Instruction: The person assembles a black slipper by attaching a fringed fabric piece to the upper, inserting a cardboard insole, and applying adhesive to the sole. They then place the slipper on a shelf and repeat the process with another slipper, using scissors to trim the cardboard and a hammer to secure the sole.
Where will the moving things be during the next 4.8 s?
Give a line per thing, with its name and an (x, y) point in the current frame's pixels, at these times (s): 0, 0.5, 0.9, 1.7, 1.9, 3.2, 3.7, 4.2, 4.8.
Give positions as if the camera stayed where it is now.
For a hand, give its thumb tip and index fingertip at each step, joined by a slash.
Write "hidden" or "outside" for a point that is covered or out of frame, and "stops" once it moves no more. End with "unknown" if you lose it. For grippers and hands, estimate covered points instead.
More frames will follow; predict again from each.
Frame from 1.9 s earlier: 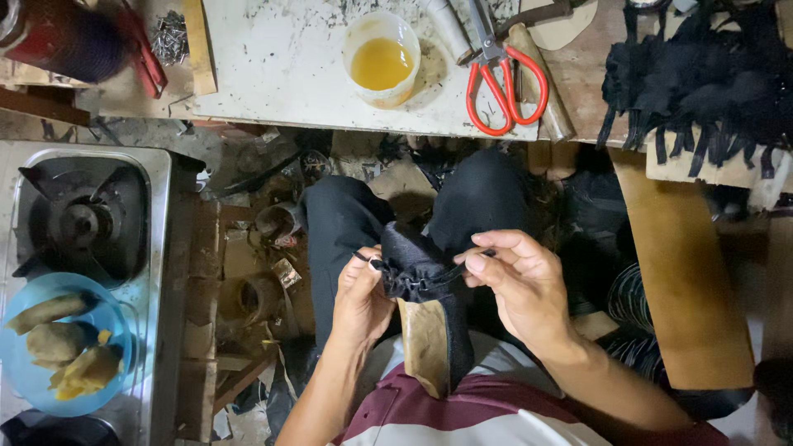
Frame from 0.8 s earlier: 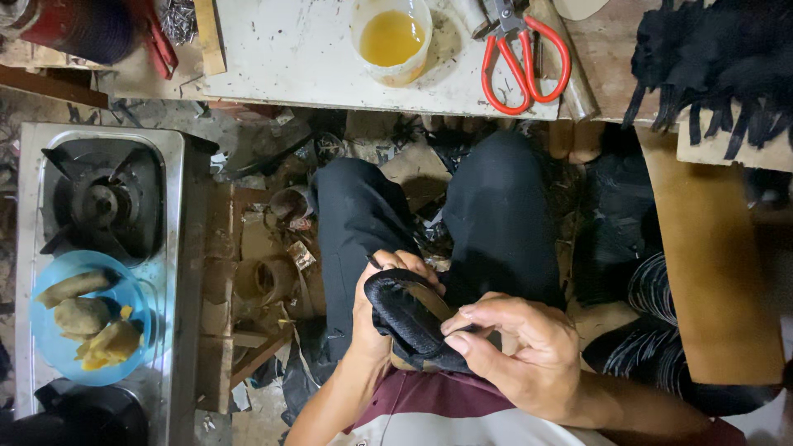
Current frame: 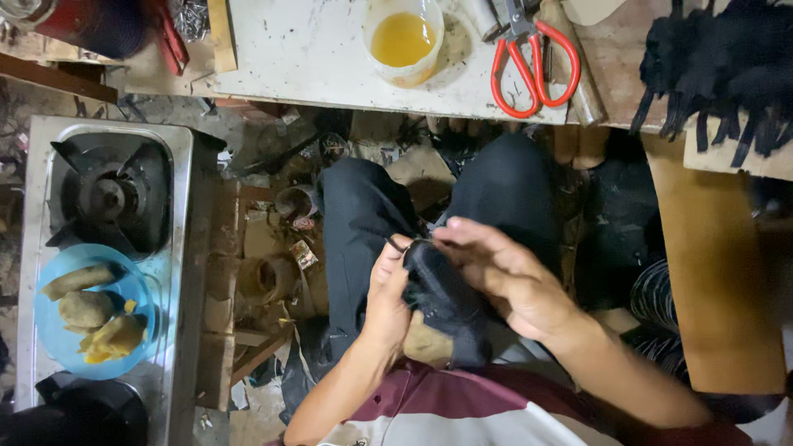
black slipper on wooden last: (442, 307) (481, 298) (469, 299) (454, 380) (454, 356) (317, 260) stops
black fringed fabric piece: (415, 287) (484, 271) (477, 277) hidden hidden (390, 229) stops
tan cardboard strip: (222, 35) (222, 35) (222, 35) (222, 35) (222, 35) (222, 35) (222, 35) outside hidden
left hand: (411, 253)/(418, 251) (440, 258)/(447, 260) (428, 264)/(432, 262) (384, 371)/(415, 324) (380, 353)/(417, 306) outside outside outside unknown
right hand: (474, 274)/(451, 222) (487, 236)/(484, 199) (480, 236)/(468, 213) (431, 429)/(397, 358) (433, 390)/(412, 317) (232, 414)/(226, 360) outside/(146, 381) (97, 415)/(98, 346) outside

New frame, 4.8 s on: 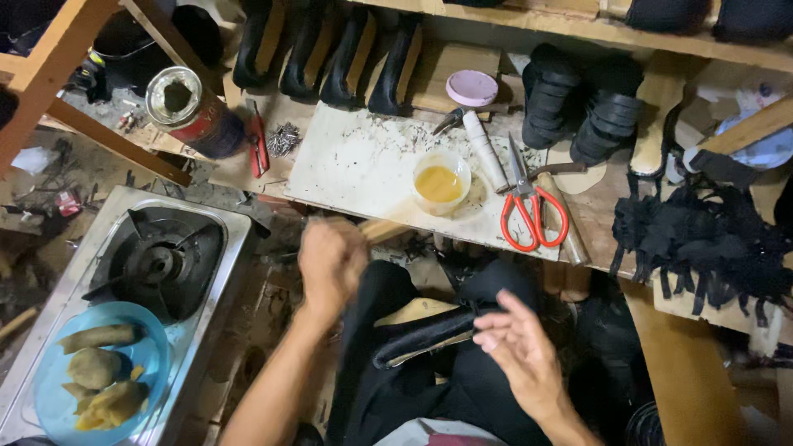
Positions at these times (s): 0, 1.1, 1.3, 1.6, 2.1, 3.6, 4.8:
black slipper on wooden last: (424, 332) (440, 308) (441, 305) (436, 296) (434, 292) (485, 332) (422, 403)
black fringed fabric piece: (468, 317) (477, 294) (476, 291) hidden hidden (478, 305) (406, 352)
tan cardboard strip: (382, 229) (446, 317) (444, 312) (439, 298) (439, 291) (491, 330) (430, 428)
left hand: (357, 250)/(356, 246) (398, 312)/(406, 302) (399, 310)/(406, 299) (403, 301)/(403, 287) (412, 295)/(405, 286) (496, 341)/(484, 304) (404, 415)/(415, 377)
right hand: (492, 341)/(501, 300) (476, 315)/(480, 294) (471, 309)/(473, 288) (462, 295)/(465, 277) (459, 289)/(462, 271) (509, 299)/(519, 271) (438, 272)/(451, 237)

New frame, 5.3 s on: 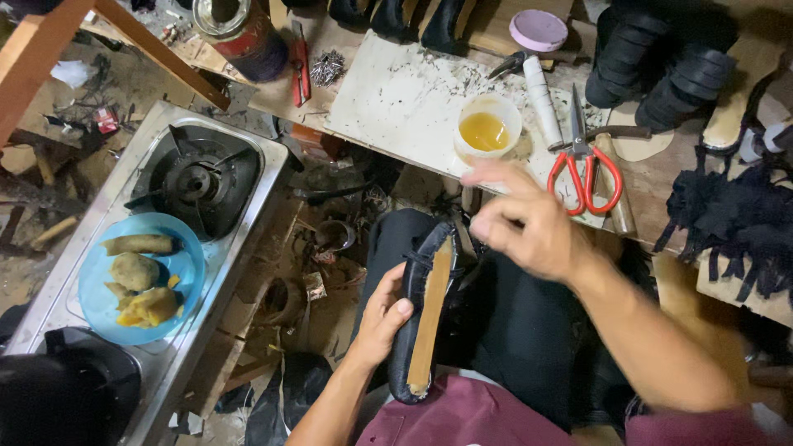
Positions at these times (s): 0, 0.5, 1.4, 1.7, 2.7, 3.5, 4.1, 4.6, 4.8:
black slipper on wooden last: (424, 312) (474, 314) (483, 295) (472, 271) (437, 278) (439, 318) (436, 257) (456, 252) (448, 251)
black fringed fabric piece: (416, 264) (474, 262) (484, 241) (458, 226) hidden (409, 350) (409, 284) (429, 282) (424, 281)
tan cardboard strip: (430, 316) (481, 324) (489, 299) (474, 269) (435, 280) (448, 313) (444, 251) (467, 249) (458, 246)
left hand: (409, 303)/(416, 264) (471, 305)/(469, 263) (470, 272)/(478, 250) (449, 248)/(452, 231) (385, 245)/(448, 247) (409, 316)/(427, 276) (406, 251)/(427, 223) (426, 248)/(449, 220) (419, 247)/(440, 219)
right hand: (485, 230)/(483, 230) (496, 284)/(491, 256) (500, 307)/(491, 287) (496, 345)/(486, 317) (485, 264)/(476, 188) (474, 178)/(497, 150) (507, 177)/(495, 185) (500, 221)/(475, 200) (464, 272)/(448, 259)

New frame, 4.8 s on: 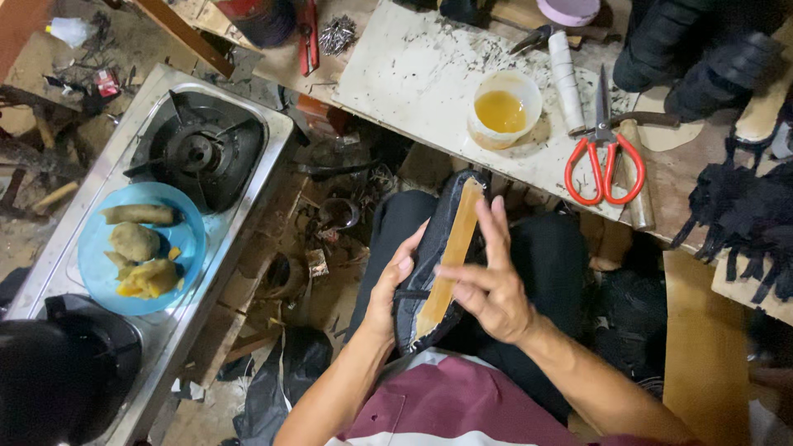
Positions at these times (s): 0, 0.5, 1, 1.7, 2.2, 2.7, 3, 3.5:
black slipper on wooden last: (440, 263) (429, 267) (433, 290) (435, 273) (432, 286) (443, 286) (478, 269) (533, 214)
black fringed fabric piece: (411, 295) (409, 294) hidden hidden hidden (406, 304) (448, 240) (519, 172)
tan cardboard strip: (452, 258) (441, 257) (450, 275) (450, 264) (444, 290) (455, 292) (492, 242) hidden
left hand: (406, 259)/(434, 224) (401, 264)/(415, 226) (410, 288)/(418, 249) (411, 266)/(428, 237) (402, 275)/(440, 254) (350, 257)/(437, 265) (416, 293)/(457, 267) (510, 311)/(514, 284)
right hand: (457, 289)/(440, 272) (433, 332)/(424, 306) (423, 344)/(421, 321) (435, 315)/(430, 291) (476, 299)/(477, 242) (507, 335)/(504, 270) (535, 339)/(531, 265) (567, 337)/(579, 249)

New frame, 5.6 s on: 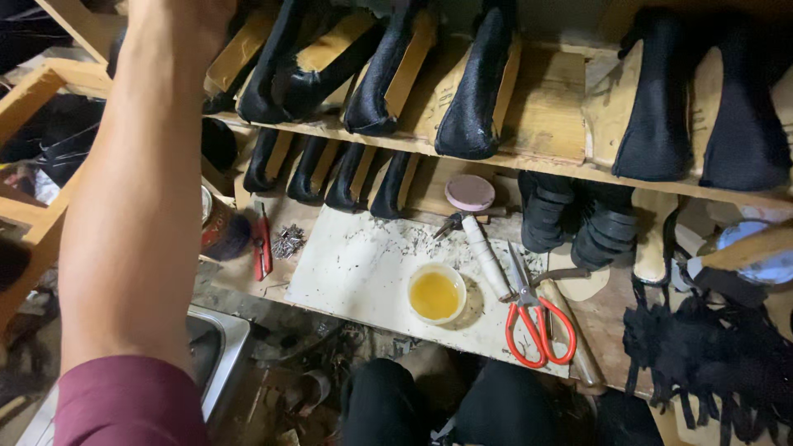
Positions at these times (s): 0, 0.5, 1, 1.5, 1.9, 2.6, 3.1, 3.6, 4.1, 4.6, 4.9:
black fringed fabric piece: hidden hidden hidden hidden hidden hidden (722, 423) outside outside outside outside

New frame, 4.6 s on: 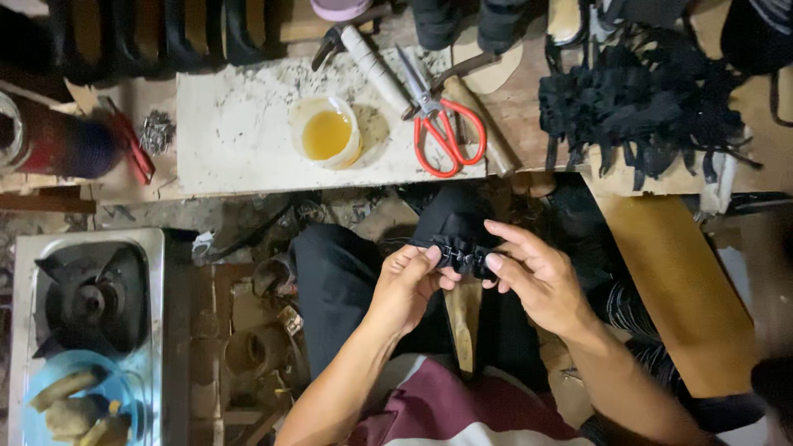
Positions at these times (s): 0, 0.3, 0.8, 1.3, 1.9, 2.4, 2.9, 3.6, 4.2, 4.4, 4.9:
black slipper on wooden last: (462, 297) (462, 297) (462, 297) (462, 297) (462, 297) (462, 297) (462, 297) (431, 333) (428, 383) (430, 360) (485, 352)
black fringed fabric piece: (461, 256) (438, 266) (447, 293) (440, 249) (447, 245) (445, 243) (441, 252) (412, 313) (380, 338) (383, 324) (476, 336)
left hand: (430, 251)/(440, 260) (410, 256)/(420, 258) (436, 314)/(443, 274) (403, 246)/(417, 248) (415, 245)/(418, 258) (415, 243)/(416, 254) (410, 251)/(413, 260) (380, 291)/(383, 295) (394, 340)/(404, 348) (380, 321)/(394, 324) (448, 324)/(453, 325)
right hand: (494, 261)/(488, 227) (468, 279)/(461, 243) (469, 277)/(475, 224) (480, 245)/(494, 208) (488, 243)/(495, 222) (490, 245)/(497, 228) (483, 254)/(489, 240) (461, 303)/(467, 287) (445, 422)/(419, 311) (440, 366)/(437, 292) (487, 290)/(488, 262)

